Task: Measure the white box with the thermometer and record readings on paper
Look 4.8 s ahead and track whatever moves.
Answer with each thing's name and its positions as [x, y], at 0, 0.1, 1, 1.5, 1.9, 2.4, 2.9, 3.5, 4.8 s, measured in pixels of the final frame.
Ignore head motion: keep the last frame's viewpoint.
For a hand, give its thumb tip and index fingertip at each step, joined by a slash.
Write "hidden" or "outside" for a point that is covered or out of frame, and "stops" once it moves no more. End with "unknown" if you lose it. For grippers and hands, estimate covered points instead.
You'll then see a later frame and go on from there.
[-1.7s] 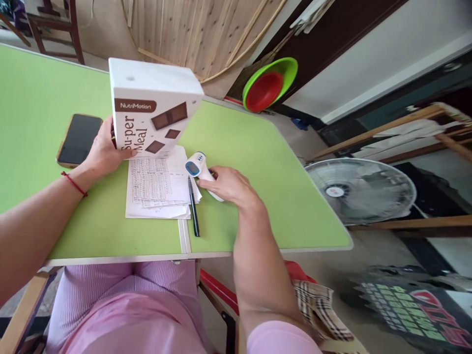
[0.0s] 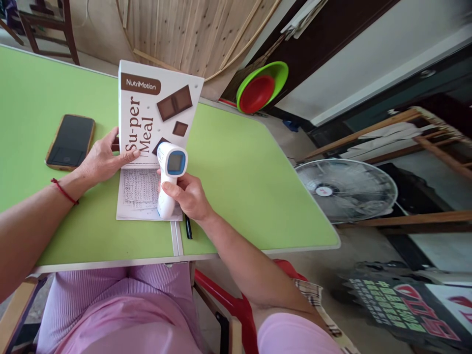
white Super Meal box: [156, 114] [157, 111] [145, 113] stops
white and blue infrared thermometer: [170, 175] [172, 173] [196, 174] [193, 177] stops
black pen: [187, 225] [187, 225] [187, 225] [191, 218] [197, 206] [201, 199] [198, 199] [200, 198] [204, 198]
left hand: [144, 153]/[134, 141] [144, 153]/[133, 141] [129, 150]/[120, 127] [142, 158]/[138, 148] [144, 196]/[152, 197] [142, 199]/[156, 202] stops
right hand: [160, 183]/[162, 185] [163, 182]/[165, 185] [191, 181]/[199, 172] [184, 194]/[177, 187] [188, 197]/[186, 188] [173, 197]/[174, 194] [170, 197]/[170, 197] [171, 197]/[170, 198] [175, 196]/[175, 198]

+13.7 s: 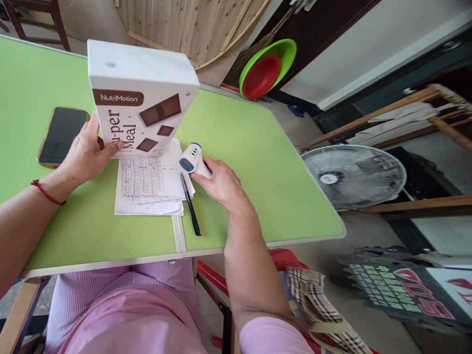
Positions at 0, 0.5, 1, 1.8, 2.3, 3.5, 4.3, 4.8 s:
black pen: [190, 205] [193, 211] [227, 204] [208, 198] [208, 199] [210, 196] stops
left hand: [131, 145]/[114, 123] [150, 182]/[142, 168] [147, 205]/[154, 195] stops
right hand: [193, 175]/[195, 169] [184, 190]/[187, 185] [194, 184]/[188, 179] [171, 195]/[172, 196] [170, 195]/[171, 198] [172, 194]/[174, 197] [174, 193]/[175, 197] [177, 193]/[178, 196]

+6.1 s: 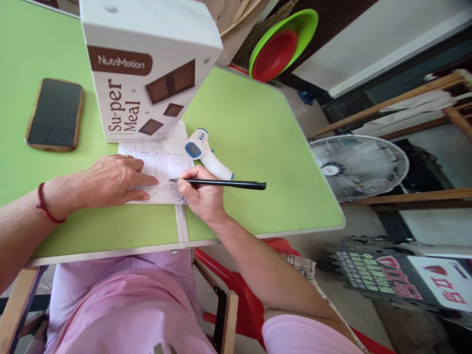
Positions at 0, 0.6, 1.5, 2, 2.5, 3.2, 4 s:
black pen: [218, 183] [218, 185] [215, 185] [211, 186] [208, 186] [207, 185] [226, 185]

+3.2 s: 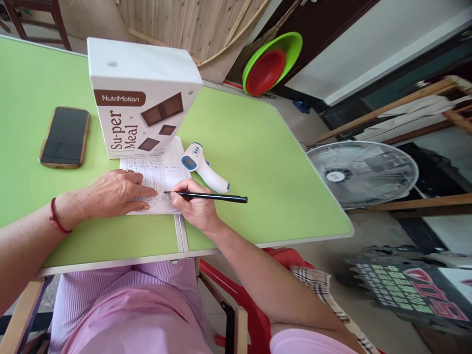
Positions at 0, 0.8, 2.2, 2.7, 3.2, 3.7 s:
white Super Meal box: [142, 102] [142, 102] hidden [149, 104] [162, 113] [161, 113]
white and blue infrared thermometer: [204, 168] [204, 168] [198, 163] [195, 189] [173, 190] [173, 192]
black pen: [206, 196] [223, 196] [191, 201] stops
right hand: [172, 194]/[174, 198] [184, 188]/[184, 190] [203, 176]/[203, 163] [182, 206]/[174, 189] [161, 202]/[159, 199] [161, 203]/[157, 202]

